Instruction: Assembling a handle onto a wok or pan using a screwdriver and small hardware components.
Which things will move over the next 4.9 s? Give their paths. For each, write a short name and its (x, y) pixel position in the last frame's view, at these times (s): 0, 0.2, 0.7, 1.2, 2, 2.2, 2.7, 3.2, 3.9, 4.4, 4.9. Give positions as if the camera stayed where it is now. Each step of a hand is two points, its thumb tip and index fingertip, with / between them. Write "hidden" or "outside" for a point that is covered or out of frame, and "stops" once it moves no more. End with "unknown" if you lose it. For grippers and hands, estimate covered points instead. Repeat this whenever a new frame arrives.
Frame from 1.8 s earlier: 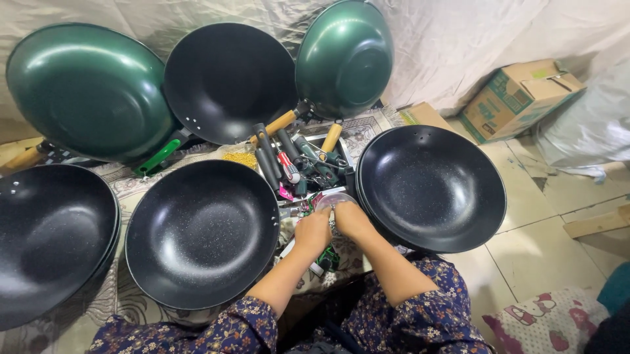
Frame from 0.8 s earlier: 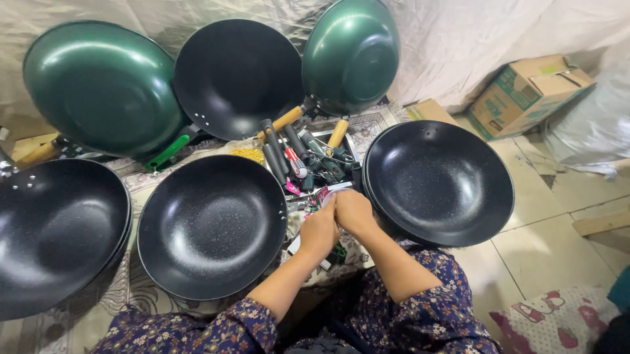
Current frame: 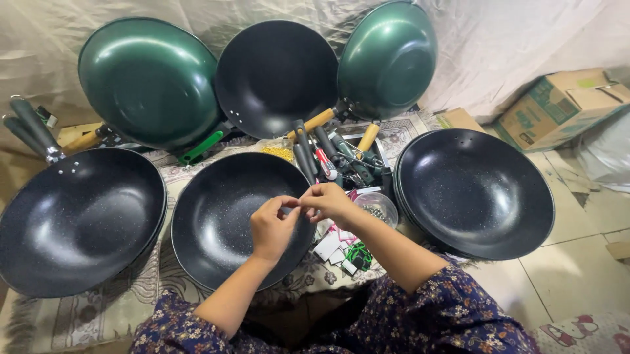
small silver screw: (298, 204) (298, 197) (302, 193) (303, 192) (303, 204) (307, 203) (309, 204) (309, 203) hidden hidden hidden
left hand: (298, 211)/(296, 205) (296, 203)/(293, 197) (301, 199)/(299, 194) (302, 198)/(300, 192) (302, 208)/(300, 204) (303, 208)/(302, 204) (305, 208)/(304, 204) (300, 212)/(305, 204) (306, 220)/(308, 203) (301, 221)/(305, 204) (308, 212)/(315, 194)
right hand: (297, 205)/(301, 205) (297, 197)/(300, 200) (302, 193)/(303, 197) (305, 194)/(306, 195) (316, 197)/(317, 199) (314, 198)/(316, 207) (314, 199)/(316, 208) (313, 200)/(317, 208) (319, 203)/(318, 204) (319, 202)/(318, 204) (338, 195)/(335, 195)

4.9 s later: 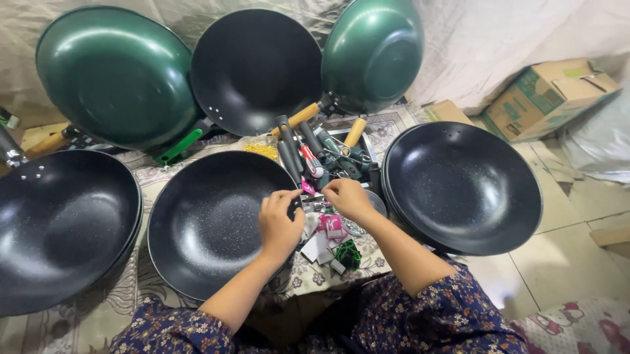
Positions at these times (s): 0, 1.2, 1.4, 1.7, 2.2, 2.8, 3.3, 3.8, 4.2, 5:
small metal nut: hidden hidden hidden hidden hidden (327, 195) (295, 208) (292, 205) (291, 204) (302, 205)
left hand: (297, 212)/(303, 193) (356, 207)/(355, 209) (357, 209)/(354, 211) (357, 209)/(354, 212) (353, 211)/(353, 211) (322, 214)/(325, 191) (290, 211)/(294, 207) (291, 205)/(293, 206) (290, 205)/(292, 207) (308, 236)/(293, 208)
right hand: (327, 193)/(325, 193) (358, 200)/(356, 206) (358, 199)/(355, 206) (357, 202)/(355, 207) (359, 202)/(360, 207) (328, 201)/(333, 197) (294, 215)/(298, 209) (292, 208)/(293, 200) (293, 209)/(291, 204) (303, 209)/(305, 203)

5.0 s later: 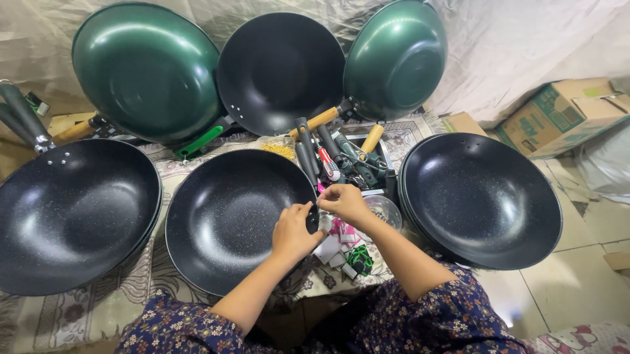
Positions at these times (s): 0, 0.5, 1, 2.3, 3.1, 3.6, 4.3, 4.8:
black speckled wok with metal handle bracket: (241, 222) (240, 221) (237, 214) stops
small metal nut: (318, 203) (317, 198) (318, 178) hidden hidden hidden hidden hidden
left hand: (322, 234)/(309, 205) (316, 231)/(309, 207) (301, 221)/(299, 193) (292, 219)/(290, 189) stops
right hand: (319, 207)/(320, 201) (318, 201)/(317, 197) (316, 183)/(318, 177) (300, 193)/(299, 185) stops

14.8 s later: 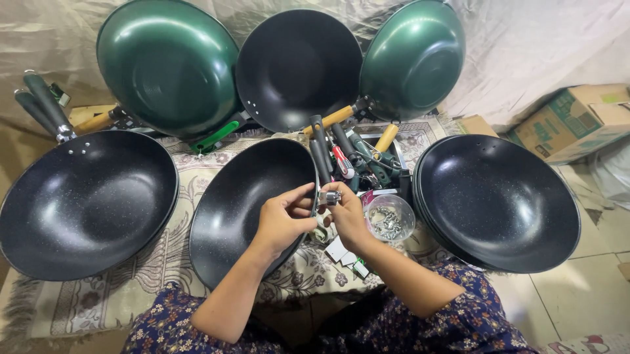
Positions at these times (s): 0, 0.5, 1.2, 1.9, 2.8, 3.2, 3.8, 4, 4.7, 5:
black speckled wok with metal handle bracket: (254, 214) (253, 214) (252, 213) (253, 214) (256, 219) (257, 221) (254, 225) (253, 223) (250, 238) (255, 250)
left hand: (315, 225)/(313, 188) (315, 224)/(310, 189) (315, 223)/(310, 190) (318, 225)/(311, 192) (334, 228)/(318, 200) (333, 231)/(321, 205) (324, 215)/(338, 197) (319, 202)/(331, 193) (294, 181)/(296, 166) (252, 176)/(253, 165)
right hand: (322, 197)/(321, 192) (329, 194)/(320, 188) (329, 196)/(319, 189) (326, 201)/(321, 192) (333, 215)/(332, 204) (333, 214)/(334, 213) (322, 217)/(325, 219) (321, 218)/(333, 214) (320, 220)/(322, 205) (312, 200)/(311, 185)

